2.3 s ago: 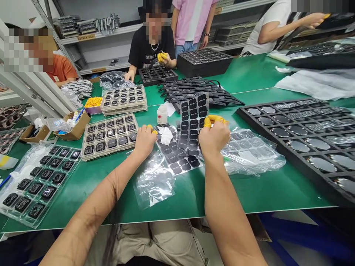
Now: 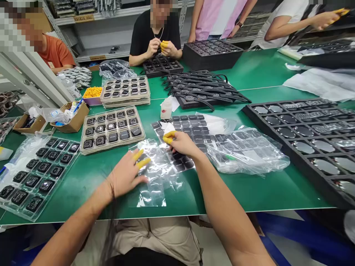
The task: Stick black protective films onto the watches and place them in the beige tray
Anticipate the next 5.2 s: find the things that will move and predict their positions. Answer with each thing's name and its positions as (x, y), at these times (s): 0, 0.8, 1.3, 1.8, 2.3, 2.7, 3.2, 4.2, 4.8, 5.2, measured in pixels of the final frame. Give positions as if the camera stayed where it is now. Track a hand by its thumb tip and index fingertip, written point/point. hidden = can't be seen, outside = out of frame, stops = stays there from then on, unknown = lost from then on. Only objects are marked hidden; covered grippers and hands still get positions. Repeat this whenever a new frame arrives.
sheet of black protective films: (192, 129) (192, 129) (195, 129) (189, 135) (144, 148) (138, 181) (140, 186) stops
black square watch body: (100, 140) (100, 140) (100, 140) (100, 140) (100, 141) (102, 138) (131, 156) (125, 157) (132, 154) (132, 154)
small white wiping cloth: (168, 129) (168, 129) (168, 129) (168, 129) (168, 129) (168, 129) (168, 129) (125, 151) (131, 147) (153, 141)
left hand: (148, 175)/(150, 158) (132, 173)/(135, 161) (161, 171)/(157, 156) (161, 154)/(155, 142) (101, 147)/(105, 141) (107, 139)/(109, 135) (135, 160)/(140, 154) (136, 162)/(134, 151) stops
right hand: (165, 140)/(164, 139) (156, 147)/(155, 141) (178, 131)/(179, 127) (202, 132)/(204, 128) (160, 144)/(160, 136) (142, 160)/(144, 151) (139, 159)/(138, 160) (134, 154)/(133, 152) (133, 154)/(133, 154) (147, 141)/(148, 141)

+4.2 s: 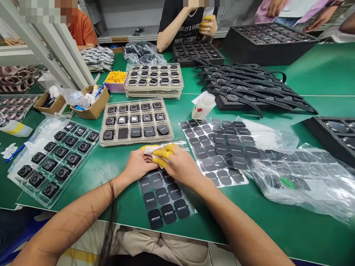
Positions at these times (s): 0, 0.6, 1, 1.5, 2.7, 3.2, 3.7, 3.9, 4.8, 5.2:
sheet of black protective films: (163, 192) (163, 192) (163, 192) (163, 192) (163, 192) (163, 192) (159, 183) (180, 173) (161, 155) (164, 167)
black square watch body: (151, 157) (158, 154) (159, 155) (158, 155) (158, 155) (160, 159) (135, 140) (137, 141) (146, 149) (140, 143)
small white wiping cloth: (151, 150) (158, 146) (186, 144) (190, 156) (160, 157) (182, 139) stops
left hand: (162, 165)/(160, 151) (162, 165)/(161, 153) (164, 165)/(161, 150) (164, 165)/(160, 150) (163, 165)/(161, 150) (165, 169)/(163, 151) (146, 149)/(140, 130) (147, 148)/(139, 130) (151, 161)/(148, 140) (136, 150)/(144, 137)
right hand: (163, 155)/(160, 152) (161, 155)/(159, 154) (179, 143)/(179, 142) (182, 152)/(184, 149) (163, 153)/(163, 152) (181, 199)/(179, 181) (162, 170)/(167, 159) (187, 159)/(192, 151) (170, 151)/(172, 153) (176, 151)/(176, 153)

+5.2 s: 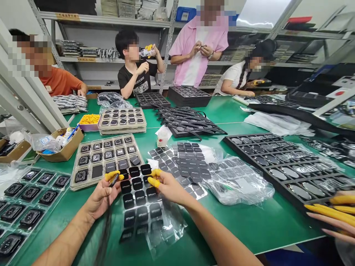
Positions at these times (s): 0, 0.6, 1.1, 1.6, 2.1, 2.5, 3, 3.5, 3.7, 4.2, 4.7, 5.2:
sheet of black protective films: (140, 199) (136, 210) (136, 211) (138, 211) (135, 221) stops
black square watch body: (114, 180) (131, 189) (133, 191) (126, 184) (133, 188) (135, 189) (135, 190) (136, 189) (137, 190) (115, 170) (107, 170) (98, 171)
black square watch body: (81, 176) (81, 176) (81, 176) (81, 176) (81, 176) (81, 176) (81, 176) (81, 176) (81, 176) (81, 176) (80, 178) (126, 187)
black protective film piece: hidden hidden hidden (141, 176) (134, 187) (134, 189) (134, 189) (137, 189) (137, 190) (115, 169) (107, 170) (98, 170)
left hand: (111, 187)/(118, 173) (135, 197)/(132, 182) (136, 200)/(134, 184) (131, 193)/(128, 176) (138, 196)/(135, 180) (138, 197)/(136, 181) (137, 198)/(136, 181) (138, 198)/(136, 182) (139, 199)/(138, 184) (138, 195)/(138, 187) (130, 193)/(135, 187) (139, 198)/(133, 175)
right hand: (147, 181)/(148, 182) (146, 179)/(147, 171) (145, 177)/(149, 171) (147, 179)/(144, 177) (138, 187)/(141, 180) (134, 188)/(139, 184) (133, 188)/(138, 184) (134, 188)/(141, 177) (133, 183)/(136, 176) (113, 165)/(115, 165) (77, 183)/(85, 175) (127, 184)/(132, 177)

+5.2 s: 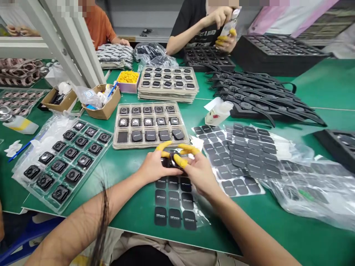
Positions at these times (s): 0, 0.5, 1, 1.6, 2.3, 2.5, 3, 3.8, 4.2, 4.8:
black square watch body: (171, 159) (175, 161) (179, 167) (177, 161) (171, 161) (176, 160) (174, 157) (172, 158) (175, 159) (175, 159)
small white wiping cloth: (196, 144) (196, 144) (196, 142) (201, 142) (169, 156) (194, 147) (197, 144) stops
black protective film piece: hidden hidden hidden hidden hidden hidden (180, 151) (185, 159) (176, 158) (175, 159)
left hand: (183, 174)/(176, 148) (179, 169)/(176, 154) (184, 180)/(182, 159) (182, 173)/(178, 154) (180, 170)/(178, 155) (182, 169)/(177, 154) (180, 166)/(173, 150) (177, 164)/(173, 148) (178, 168)/(176, 151) (177, 168)/(176, 151)
right hand: (175, 157)/(178, 151) (187, 154)/(184, 155) (201, 152)/(200, 148) (199, 149)/(198, 149) (178, 154)/(176, 155) (193, 148)/(190, 143) (184, 154)/(184, 149) (193, 155)/(194, 150) (179, 156)/(181, 153) (177, 157)/(180, 153)

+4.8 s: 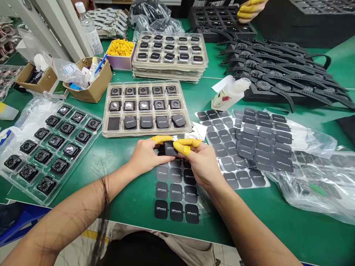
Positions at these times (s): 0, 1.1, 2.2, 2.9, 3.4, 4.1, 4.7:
black square watch body: (171, 149) (171, 149) (172, 147) (120, 124) (112, 123) stops
black square watch body: (115, 106) (115, 106) (115, 106) (115, 106) (110, 108) (165, 147) (173, 150)
black protective film piece: (171, 149) (172, 149) (172, 147) (121, 124) (112, 122) stops
left hand: (173, 159)/(172, 139) (173, 158)/(173, 140) (174, 160)/(175, 141) (171, 153)/(169, 145) (168, 153)/(166, 155) (173, 157)/(168, 135) (177, 163)/(173, 143)
right hand: (173, 147)/(177, 142) (174, 146)/(178, 144) (170, 151)/(178, 131) (117, 126)/(121, 119) (102, 111)/(112, 106) (169, 144)/(165, 144) (207, 147)/(209, 142)

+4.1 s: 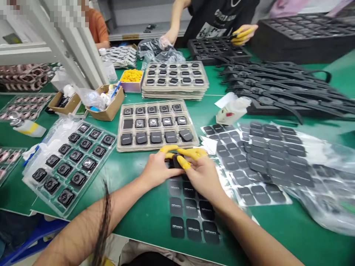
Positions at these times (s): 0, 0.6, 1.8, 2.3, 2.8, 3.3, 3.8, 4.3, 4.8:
sheet of black protective films: (190, 199) (190, 199) (190, 199) (190, 199) (187, 192) (192, 192) (197, 194) (192, 190) (196, 189)
black square watch body: (176, 160) (183, 164) (181, 162) (180, 160) (177, 158) (183, 164) (183, 167) (185, 166) (186, 168)
small white wiping cloth: (208, 146) (208, 146) (180, 162) (209, 144) stops
black protective film piece: hidden hidden hidden hidden hidden (188, 152) (184, 152) (188, 151) (208, 148)
left hand: (185, 171)/(178, 149) (189, 176)/(184, 157) (184, 172)/(182, 155) (186, 170)/(180, 153) (183, 168)/(175, 151) (186, 175)/(182, 154) (188, 181)/(184, 156) (190, 180)/(186, 158) (191, 179)/(186, 159)
right hand: (180, 158)/(176, 158) (218, 162)/(219, 156) (184, 164)/(180, 164) (200, 149)/(200, 141) (193, 161)/(191, 147) (190, 159)/(185, 154) (192, 155)/(188, 154) (198, 153)/(191, 152) (213, 147)/(211, 148)

